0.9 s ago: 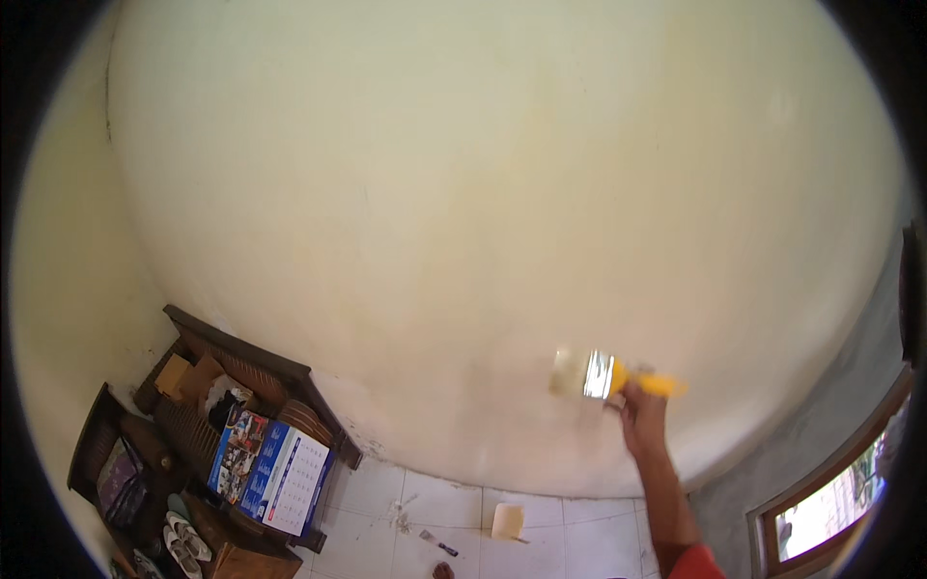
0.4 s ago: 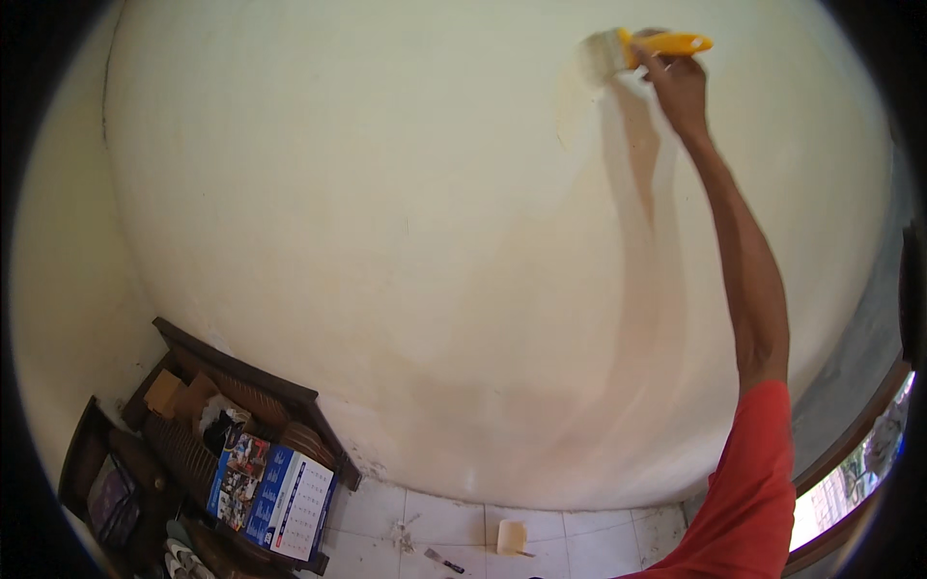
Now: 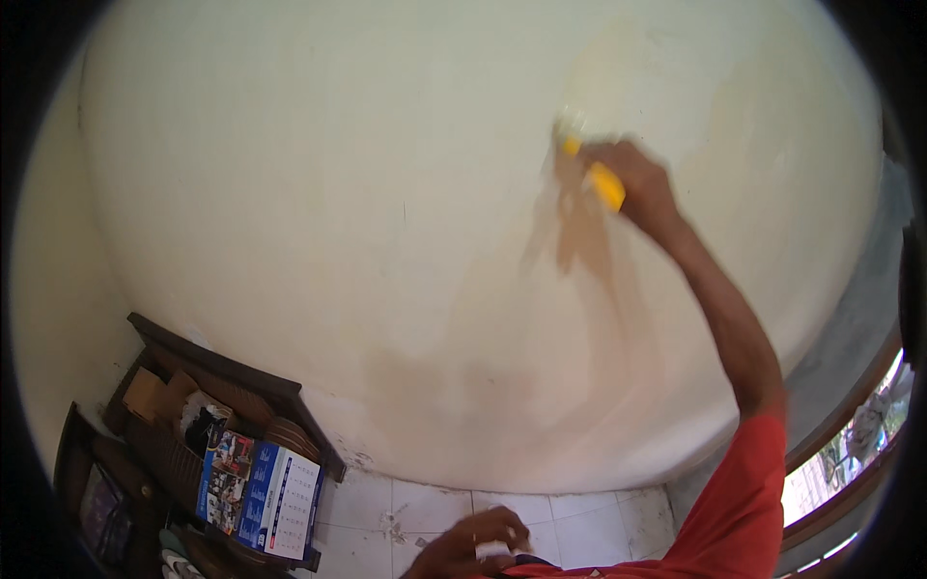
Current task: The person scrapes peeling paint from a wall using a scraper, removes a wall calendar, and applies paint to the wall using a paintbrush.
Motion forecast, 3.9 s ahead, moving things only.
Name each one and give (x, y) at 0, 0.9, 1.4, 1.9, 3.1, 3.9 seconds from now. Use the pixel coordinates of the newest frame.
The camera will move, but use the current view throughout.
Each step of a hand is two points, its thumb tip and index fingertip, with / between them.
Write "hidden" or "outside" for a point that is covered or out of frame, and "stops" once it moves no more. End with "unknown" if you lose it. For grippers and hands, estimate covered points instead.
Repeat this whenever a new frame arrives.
yellow-handled paintbrush: (584, 156) (506, 202) (615, 133) hidden (778, 209) (819, 108)
left hand: (507, 555)/(518, 540) outside unknown
right hand: (604, 174)/(590, 157) (521, 192)/(512, 174) (642, 142)/(620, 130) (795, 86)/(793, 81) (780, 220)/(782, 209) (818, 115)/(819, 105)

